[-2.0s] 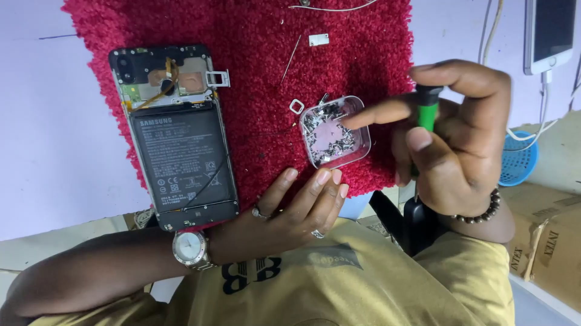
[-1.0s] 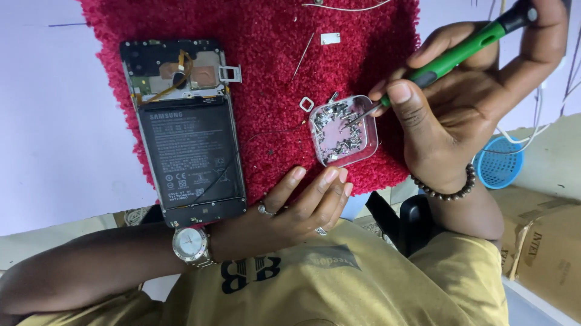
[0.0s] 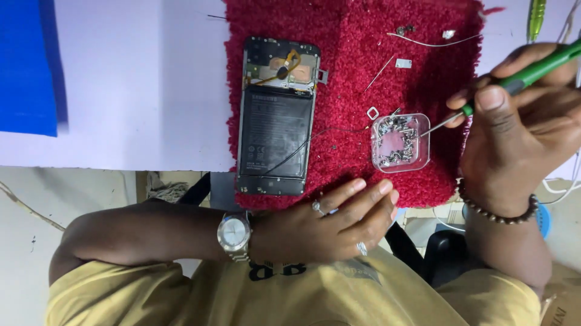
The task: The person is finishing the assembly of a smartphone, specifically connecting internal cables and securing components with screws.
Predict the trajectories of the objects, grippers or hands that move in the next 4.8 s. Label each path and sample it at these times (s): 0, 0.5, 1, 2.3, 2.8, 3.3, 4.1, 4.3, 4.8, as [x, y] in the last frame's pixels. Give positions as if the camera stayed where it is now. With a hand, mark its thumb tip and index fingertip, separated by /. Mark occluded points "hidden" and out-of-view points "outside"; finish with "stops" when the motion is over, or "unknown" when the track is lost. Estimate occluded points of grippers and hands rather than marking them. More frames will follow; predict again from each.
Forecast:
green and black screwdriver: [519, 81] [409, 15] [375, 32] outside outside [363, 3] [365, 4] [359, 6] [359, 6]
tiny screw: hidden [366, 87] [346, 103] hidden hidden hidden hidden [331, 95] [331, 95]
left hand: [383, 237]/[395, 203] [285, 114]/[283, 92] [267, 91]/[260, 80] [266, 89]/[278, 36] [266, 91]/[275, 37] [263, 89]/[276, 40] [281, 88]/[274, 86] [276, 87]/[274, 79] [285, 131]/[283, 128]
right hand: [484, 85]/[500, 79] outside/[407, 10] [364, 10]/[369, 33] [309, 91]/[312, 83] [304, 83]/[321, 86] [323, 70]/[327, 88] [357, 50]/[359, 47] [344, 162]/[359, 122] [337, 124]/[352, 125]

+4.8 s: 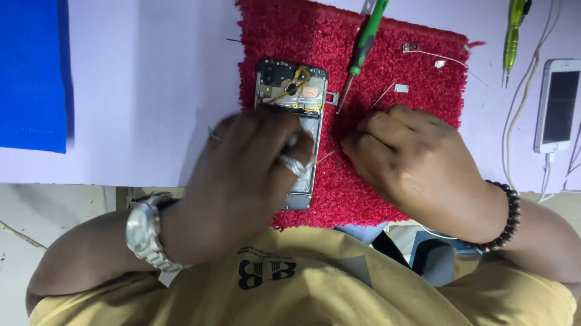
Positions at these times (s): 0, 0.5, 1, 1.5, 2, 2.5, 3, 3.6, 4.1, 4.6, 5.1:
left hand: [299, 147]/[297, 145] [304, 155]/[326, 141] [301, 131]/[316, 115] [298, 122]/[306, 117] [297, 127]/[300, 131] [291, 130]/[285, 155] [308, 118]/[299, 132] [287, 115]/[290, 126] [293, 119]/[302, 115] [294, 125]/[286, 142] [294, 125]/[286, 145]
right hand: [345, 141]/[359, 142] [348, 124]/[353, 115] [335, 117]/[334, 104] [343, 110]/[339, 104] [342, 108]/[333, 105] [336, 109]/[330, 105] [334, 117]/[328, 106] [343, 101]/[335, 98] [340, 108]/[328, 101] [337, 109]/[325, 104] [336, 114]/[324, 103]

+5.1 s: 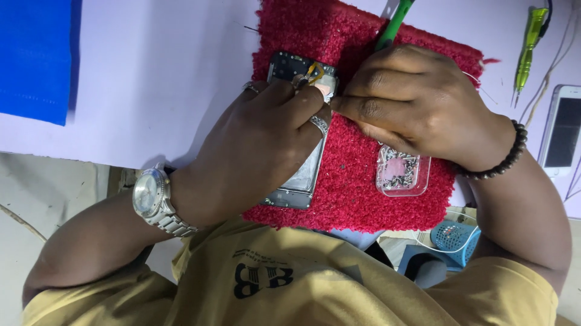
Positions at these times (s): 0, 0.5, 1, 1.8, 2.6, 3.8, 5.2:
left hand: [302, 125]/[292, 144] [305, 134]/[300, 136] [293, 133]/[298, 138] [301, 130]/[304, 122] [325, 159]/[311, 106] [329, 155]/[316, 105] [312, 154]/[323, 127]
right hand: [346, 118]/[335, 106] [349, 119]/[339, 111] [350, 127]/[340, 112] [345, 123]/[334, 113] [338, 103]/[334, 94] [348, 106]/[365, 119] [342, 109]/[338, 102]

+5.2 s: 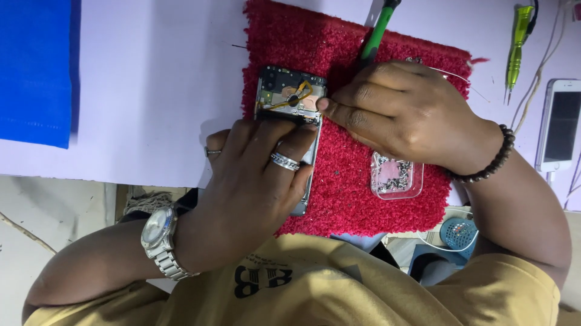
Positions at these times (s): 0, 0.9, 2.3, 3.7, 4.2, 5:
thin black antenna cable: hidden [310, 130] [330, 144] [328, 150] [325, 140] hidden
left hand: [304, 160]/[312, 134] [301, 160]/[314, 144] [306, 183]/[330, 167] [311, 185]/[326, 166] [315, 189]/[326, 172] [310, 190]/[348, 166]
right hand: [331, 115]/[327, 108] [323, 113]/[321, 104] [328, 112]/[326, 104] [324, 142]/[329, 139] [343, 105]/[324, 103] [336, 122]/[322, 114]

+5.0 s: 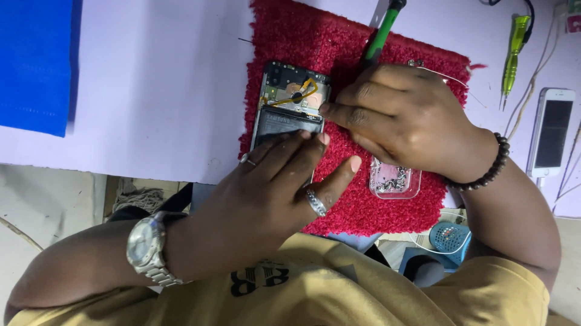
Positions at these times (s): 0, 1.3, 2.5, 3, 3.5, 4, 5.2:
green and black screwdriver: [378, 43] [378, 43] [443, 58] [452, 77] [446, 77] [447, 77] [404, 78]
tiny screw: hidden [347, 122] [346, 124] [331, 134] [328, 136] [327, 136] hidden
left hand: [311, 187]/[351, 164] [292, 125]/[308, 112] [336, 139]/[315, 130] [337, 134]/[324, 128] [332, 132]/[322, 130] [332, 135]/[320, 129] [282, 138]/[297, 122]
right hand: [339, 119]/[325, 111] [409, 42]/[413, 27] [438, 43]/[542, 6] [460, 71]/outside [447, 76]/[570, 35] [447, 77]/[574, 38] [395, 85]/[498, 28]

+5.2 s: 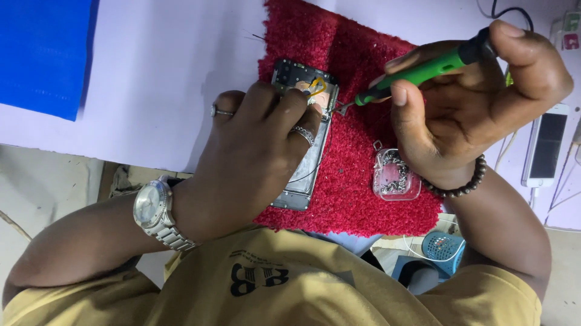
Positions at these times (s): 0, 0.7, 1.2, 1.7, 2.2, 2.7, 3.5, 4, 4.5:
green and black screwdriver: [415, 76] [393, 81] [375, 92] [390, 78] [386, 88] [382, 91] [443, 53] [432, 41] [453, 93]
left hand: [290, 133]/[306, 118] [297, 127]/[300, 129] [285, 134]/[293, 136] [286, 133]/[297, 134] [283, 132]/[291, 138] [283, 131]/[289, 141] [270, 94]/[294, 66] [277, 92]/[291, 59] [258, 86]/[281, 58]
right hand: [404, 84]/[507, 32] [353, 106]/[385, 89] [334, 139]/[372, 63] [338, 119]/[400, 62] [335, 131]/[401, 74] [337, 113]/[385, 75] [394, 51]/[531, 4] [396, 37]/[534, 5] [532, 99]/[429, 70]

